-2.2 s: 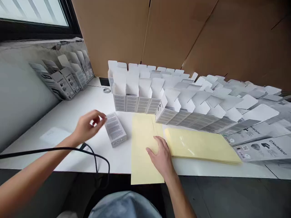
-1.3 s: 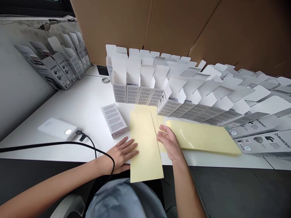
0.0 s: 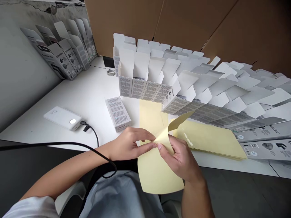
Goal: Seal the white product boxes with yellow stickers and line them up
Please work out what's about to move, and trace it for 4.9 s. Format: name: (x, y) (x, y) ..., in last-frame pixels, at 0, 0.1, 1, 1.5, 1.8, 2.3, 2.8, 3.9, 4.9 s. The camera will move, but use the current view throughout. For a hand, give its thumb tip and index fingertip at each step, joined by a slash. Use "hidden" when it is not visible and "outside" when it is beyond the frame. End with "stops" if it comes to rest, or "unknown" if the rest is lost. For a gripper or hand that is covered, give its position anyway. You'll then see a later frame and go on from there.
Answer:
yellow sticker sheet: (163, 151) (164, 152) (162, 152) (161, 152) (160, 149) (151, 144) (148, 127) (141, 123) (141, 123)
left hand: (153, 147)/(157, 141) (153, 147)/(157, 144) (150, 144)/(155, 142) (150, 145)/(153, 143) (150, 139)/(151, 140) (136, 124)/(136, 125) (133, 123)/(133, 124) (121, 130)/(123, 127) (125, 127)/(128, 116)
right hand: (159, 144)/(164, 151) (158, 145)/(163, 151) (157, 144)/(165, 151) (157, 144)/(163, 150) (157, 144)/(164, 151) (156, 132)/(162, 125) (154, 121)/(159, 117) (130, 123)/(132, 128) (125, 124)/(126, 128)

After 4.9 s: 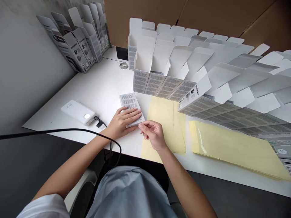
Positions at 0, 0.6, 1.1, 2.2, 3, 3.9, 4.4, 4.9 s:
left hand: (138, 127)/(142, 115) (138, 127)/(141, 115) (138, 126)/(141, 115) (138, 126)/(141, 115) (138, 127)/(141, 115) (138, 127)/(140, 112) (137, 125)/(139, 108) (137, 127)/(138, 106)
right hand: (139, 124)/(139, 129) (138, 125)/(138, 129) (137, 125)/(138, 129) (138, 123)/(140, 121) (138, 124)/(142, 123) (136, 119)/(139, 114) (133, 119)/(137, 115) (136, 120)/(139, 114)

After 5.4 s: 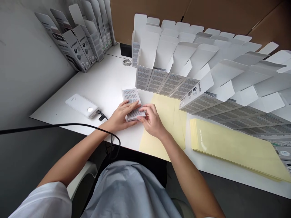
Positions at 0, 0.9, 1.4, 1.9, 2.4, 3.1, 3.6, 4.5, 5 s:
white product box: (133, 104) (133, 104) (131, 106) (117, 79) (135, 53) (132, 55) stops
white product box: (73, 52) (73, 52) (73, 52) (73, 52) (73, 52) (75, 50) (71, 49) (74, 49) (95, 69)
left hand: (138, 122)/(139, 101) (129, 123)/(140, 100) (127, 105)/(120, 98) (119, 84)/(111, 73) (134, 63)/(134, 54) (88, 35)/(65, 17) (74, 44)/(64, 23) (73, 43)/(64, 25) (80, 52)/(77, 48)
right hand: (137, 117)/(139, 112) (140, 116)/(139, 112) (141, 114)/(135, 113) (155, 117)/(152, 112) (157, 116)/(154, 113) stops

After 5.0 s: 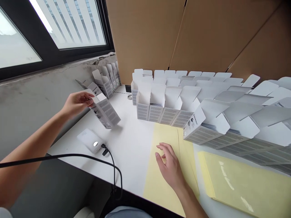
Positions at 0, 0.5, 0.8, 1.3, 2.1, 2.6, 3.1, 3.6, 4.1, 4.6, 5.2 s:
yellow sticker sheet: (163, 160) (163, 160) (163, 160) (163, 160) (161, 167) (168, 166) (183, 175) (180, 178) stops
white product box: (104, 111) (133, 138) (134, 137) (131, 139) (131, 135) stops
left hand: (94, 102)/(93, 98) (125, 124)/(124, 123) (128, 121)/(126, 118) (144, 166)/(149, 158) (137, 160)/(140, 152) (156, 168)/(158, 155) (166, 192)/(171, 184) (162, 186)/(169, 187) stops
right hand: (158, 153)/(156, 148) (159, 152)/(158, 149) (169, 153)/(174, 146) (183, 152)/(185, 147) (174, 167)/(176, 159) (172, 175)/(171, 160) (171, 193)/(167, 186) (174, 192)/(172, 189) (172, 188)/(177, 192) (172, 187)/(178, 192) (172, 187)/(179, 191)

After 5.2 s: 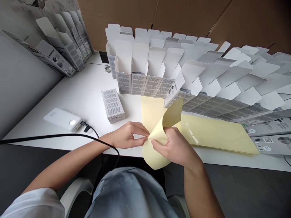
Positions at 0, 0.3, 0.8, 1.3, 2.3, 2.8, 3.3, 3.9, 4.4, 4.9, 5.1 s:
yellow sticker sheet: (160, 134) (160, 134) (160, 132) (153, 140) (150, 125) stops
left hand: (146, 141)/(151, 141) (147, 139)/(151, 141) (148, 140)/(152, 138) (130, 120)/(130, 120) (114, 121)/(114, 119) (119, 122)/(115, 108) (119, 120)/(121, 106) (118, 117)/(119, 103) stops
right hand: (155, 141)/(160, 142) (154, 140)/(159, 143) (155, 141)/(156, 142) (155, 129)/(156, 119) (123, 118)/(123, 124) (124, 117)/(127, 121) (117, 114)/(120, 118) (116, 115)/(118, 118) stops

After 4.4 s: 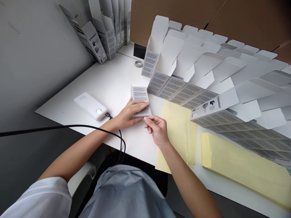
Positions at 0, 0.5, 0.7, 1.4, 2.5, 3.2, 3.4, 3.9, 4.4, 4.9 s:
left hand: (144, 119)/(148, 104) (144, 119)/(148, 104) (145, 119)/(149, 105) (145, 120)/(149, 104) (144, 120)/(149, 105) (145, 120)/(149, 103) (145, 121)/(148, 103) (144, 119)/(148, 101) (145, 121)/(146, 97) (139, 103)/(130, 92)
right hand: (145, 117)/(144, 121) (144, 117)/(143, 120) (144, 116)/(143, 120) (144, 116)/(146, 122) (144, 116)/(146, 115) (143, 114)/(144, 109) (144, 113)/(145, 108) (144, 109)/(144, 108) stops

